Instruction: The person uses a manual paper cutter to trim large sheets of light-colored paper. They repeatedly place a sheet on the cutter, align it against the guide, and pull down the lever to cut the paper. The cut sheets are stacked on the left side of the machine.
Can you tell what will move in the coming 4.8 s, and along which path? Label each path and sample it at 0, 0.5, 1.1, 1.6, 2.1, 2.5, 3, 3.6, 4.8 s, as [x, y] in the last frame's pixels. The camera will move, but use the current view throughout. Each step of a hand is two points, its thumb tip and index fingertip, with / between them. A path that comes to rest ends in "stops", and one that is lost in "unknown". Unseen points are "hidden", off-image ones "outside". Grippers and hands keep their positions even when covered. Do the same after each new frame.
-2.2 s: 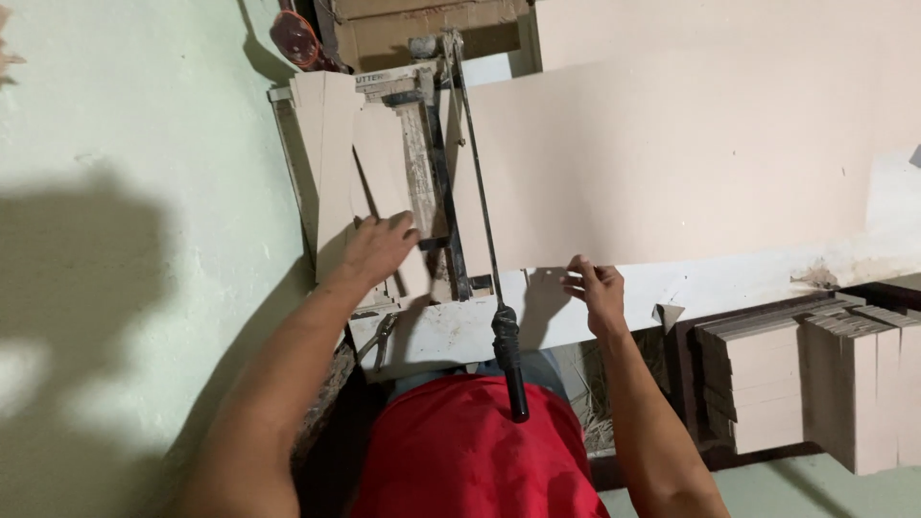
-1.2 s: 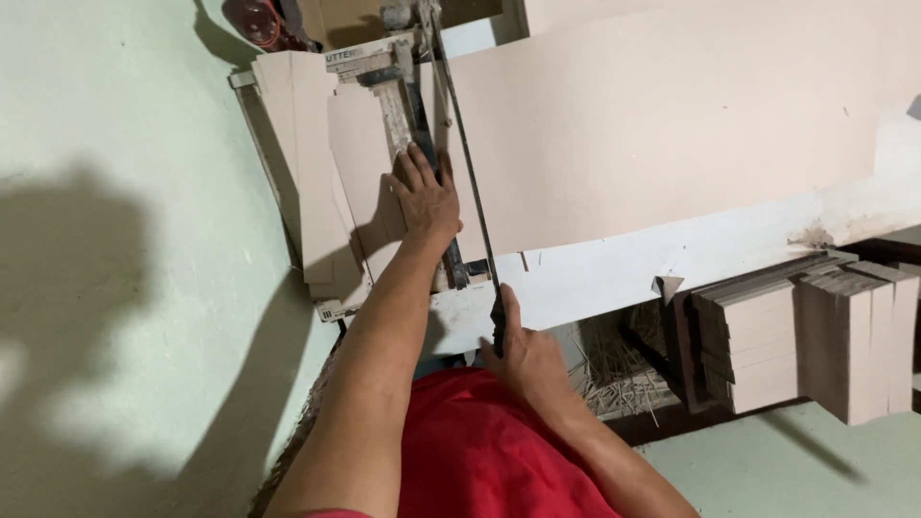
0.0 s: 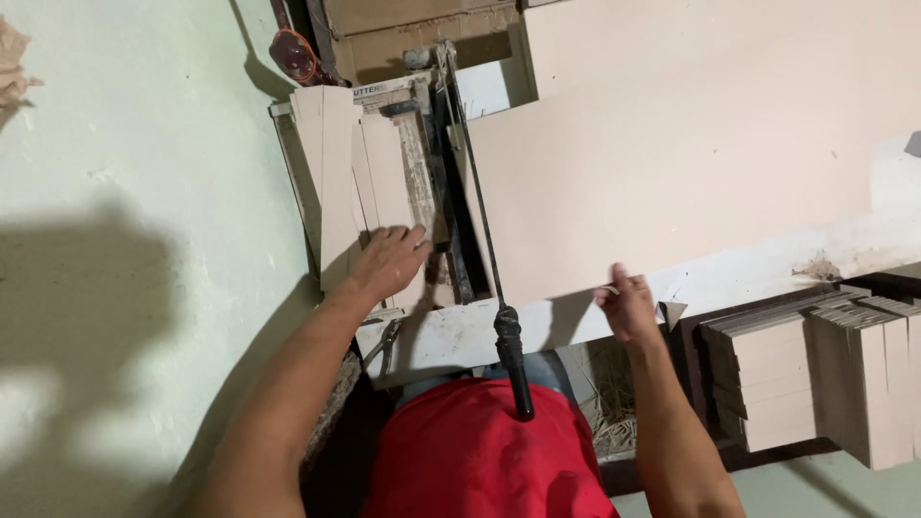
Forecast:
large beige paper sheet: [668, 180] [643, 175] [653, 171] [653, 171] [653, 171] [648, 182] [632, 159] [632, 159] [614, 156]
narrow beige paper strip: hidden hidden hidden [468, 190] [452, 211] [391, 198] [389, 190] [389, 190] hidden
left hand: [423, 260]/[424, 249] [471, 251]/[452, 189] [466, 253]/[451, 189] [467, 254]/[454, 186] [478, 268]/[465, 278] [433, 252]/[435, 235] [467, 244]/[450, 191] [461, 245]/[453, 183] [474, 237]/[454, 188]
right hand: [614, 263]/[618, 276] [582, 261]/[579, 268] [480, 350]/[510, 304] [502, 336]/[511, 296] [581, 274]/[592, 275] [599, 259]/[589, 280] [542, 263]/[541, 285] [491, 332]/[503, 299] [573, 249]/[567, 261]

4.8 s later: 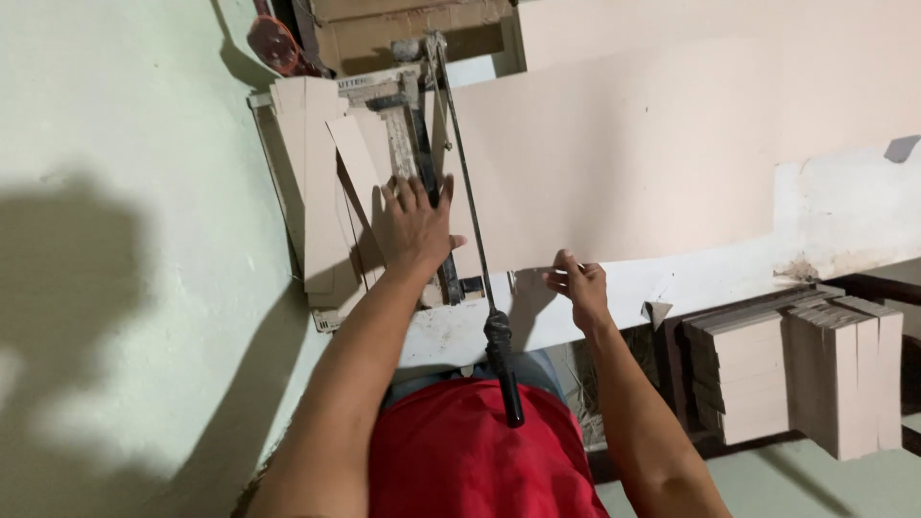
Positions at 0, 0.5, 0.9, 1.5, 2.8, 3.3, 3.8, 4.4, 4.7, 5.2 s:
large beige paper sheet: [610, 158] [615, 164] [615, 164] [615, 164] [615, 164] [615, 164] [615, 164] [624, 175] [609, 171] [616, 158]
narrow beige paper strip: hidden hidden [455, 171] [378, 194] [397, 187] [397, 187] [397, 187] hidden hidden hidden
narrow beige paper strip: hidden hidden hidden hidden hidden [463, 183] [455, 196] [369, 200] stops
left hand: [465, 236]/[445, 186] [455, 247]/[440, 180] [458, 241]/[453, 180] [430, 273]/[435, 262] [481, 221]/[428, 160] [454, 241]/[446, 172] [470, 231]/[482, 232] [418, 266]/[421, 255] [403, 236]/[415, 223] [419, 232]/[412, 200]
right hand: [565, 250]/[558, 262] [472, 351]/[496, 303] [477, 348]/[504, 303] [620, 243]/[627, 257] [479, 356]/[499, 302] [493, 338]/[498, 298] [554, 301]/[538, 291] [619, 253]/[618, 270] [581, 257]/[578, 266] [577, 252]/[570, 258]

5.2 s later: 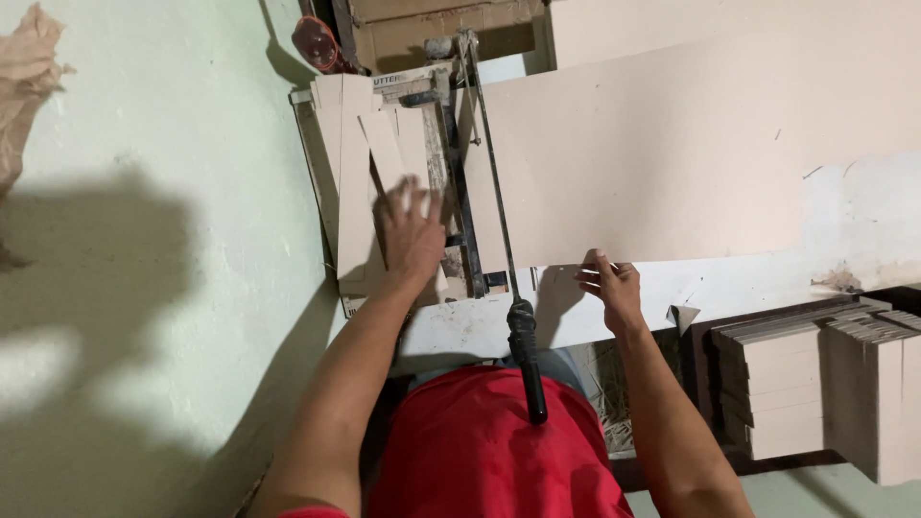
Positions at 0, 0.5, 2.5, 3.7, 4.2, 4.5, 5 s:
large beige paper sheet: [639, 158] [633, 162] [630, 164] [653, 202] [778, 296] [689, 168] [643, 200]
narrow beige paper strip: [394, 187] [411, 177] hidden hidden hidden hidden hidden
narrow beige paper strip: hidden hidden [430, 199] [408, 186] stops
left hand: [440, 226]/[435, 195] [442, 214]/[440, 186] [465, 282]/[461, 283] [446, 249]/[446, 227] [454, 252]/[453, 229] [439, 258]/[438, 238] [450, 252]/[449, 232]
right hand: [597, 252]/[590, 257] [596, 250]/[588, 260] [510, 288]/[509, 261] [664, 297]/[660, 304] outside [788, 173]/[827, 150] [625, 276]/[631, 295]

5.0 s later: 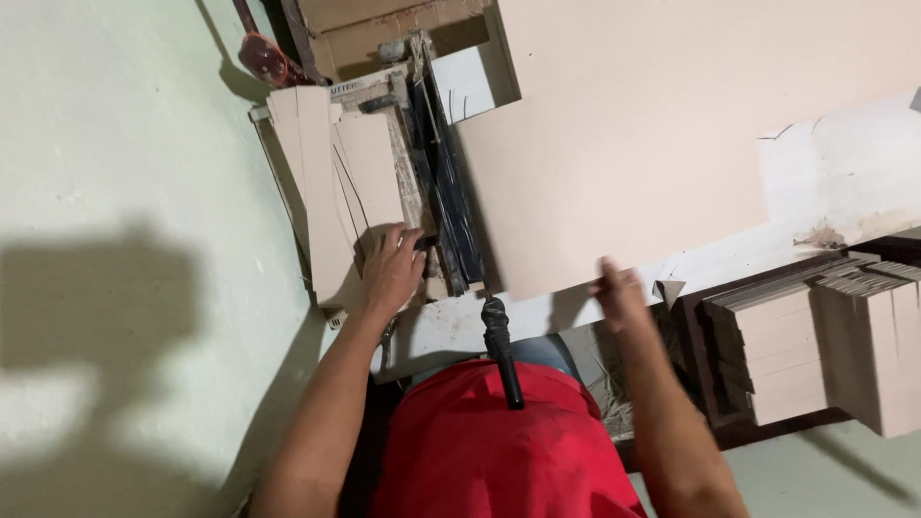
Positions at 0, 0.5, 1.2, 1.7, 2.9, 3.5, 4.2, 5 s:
large beige paper sheet: [612, 180] [579, 146] [570, 146] [570, 146] [579, 142] [547, 146] stops
narrow beige paper strip: hidden hidden hidden hidden hidden [445, 174] [403, 197] [378, 188]
left hand: [422, 252]/[420, 233] [454, 235]/[440, 188] [456, 245]/[437, 180] [455, 246]/[436, 182] [460, 238]/[436, 188] [458, 246]/[441, 178] [440, 278]/[436, 282] [455, 241]/[435, 184]
right hand: [604, 257]/[612, 275] [546, 235]/[543, 250] [487, 344]/[498, 292] [496, 333]/[496, 287] [553, 239]/[545, 252] [493, 341]/[497, 291] [577, 234]/[595, 241] [520, 260]/[527, 277]

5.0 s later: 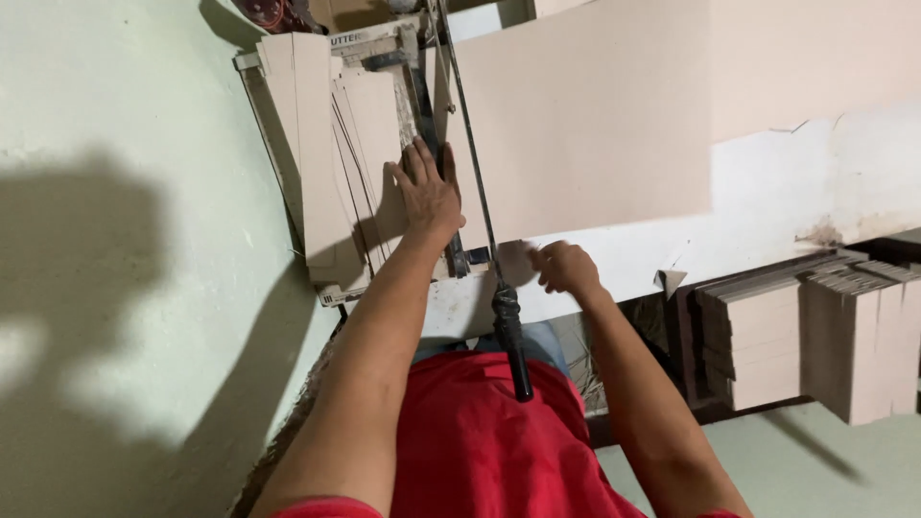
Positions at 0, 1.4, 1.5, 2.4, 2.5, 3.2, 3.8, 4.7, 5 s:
cutter blade lever with black handle: [491, 239] [491, 239] [491, 239] [491, 239] [488, 238] [484, 217] [492, 237] stops
narrow beige paper strip: hidden [411, 167] [397, 174] [383, 164] [383, 164] [383, 164] hidden hidden hidden
narrow beige paper strip: hidden hidden hidden hidden hidden [456, 136] [412, 172] [377, 159] [377, 159]
left hand: [460, 221]/[441, 158] [449, 260]/[447, 264] [426, 260]/[424, 267] [462, 228]/[443, 150] [459, 224]/[442, 149] [458, 223]/[443, 146] [444, 249]/[443, 250] [461, 218]/[438, 147] [460, 223]/[446, 148]
right hand: [528, 246]/[533, 263] [591, 231]/[599, 235] [605, 217]/[612, 229] [513, 286]/[513, 261] [469, 344]/[511, 277] [491, 314]/[505, 273] [579, 221]/[592, 226] [512, 253]/[515, 259] [488, 321]/[505, 278]

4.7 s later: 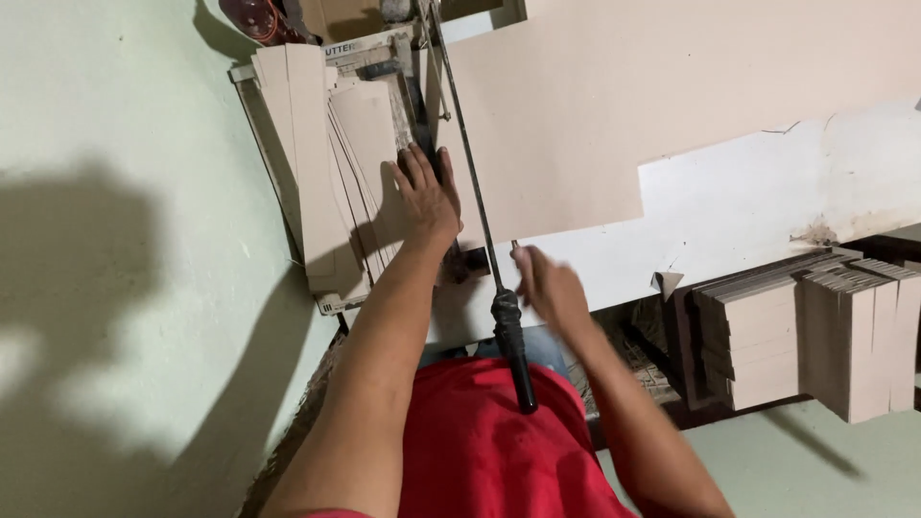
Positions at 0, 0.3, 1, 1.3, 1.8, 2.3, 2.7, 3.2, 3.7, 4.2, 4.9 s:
cutter blade lever with black handle: [489, 245] [484, 241] [490, 244] [490, 244] [490, 244] [485, 240] [479, 222] [487, 244] stops
large beige paper sheet: [535, 132] [535, 132] [535, 132] [552, 148] [524, 140] [529, 135] [529, 135] [529, 135] [544, 165] [508, 149] [513, 142]
narrow beige paper strip: hidden hidden [453, 158] [369, 174] [366, 164] [366, 164] [366, 164] [366, 164] hidden hidden hidden
narrow beige paper strip: hidden hidden hidden hidden hidden hidden [447, 146] [452, 167] [376, 169] [384, 141] [382, 158]
left hand: [458, 224]/[434, 155] [457, 229]/[442, 155] [457, 201]/[449, 209] [425, 265]/[428, 263] [463, 218]/[442, 159] [458, 226]/[439, 154] [458, 226]/[439, 148] [469, 241]/[473, 217] [410, 230]/[408, 206] [445, 203]/[432, 153] [459, 224]/[440, 160]
right hand: [509, 260]/[512, 265] [487, 327]/[502, 284] [552, 251]/[564, 245] [588, 227]/[590, 243] [547, 230]/[534, 244] [479, 330]/[500, 284] [491, 315]/[501, 277] [531, 293]/[529, 275] [588, 230]/[583, 247] [545, 232]/[538, 235] [485, 335]/[507, 295]

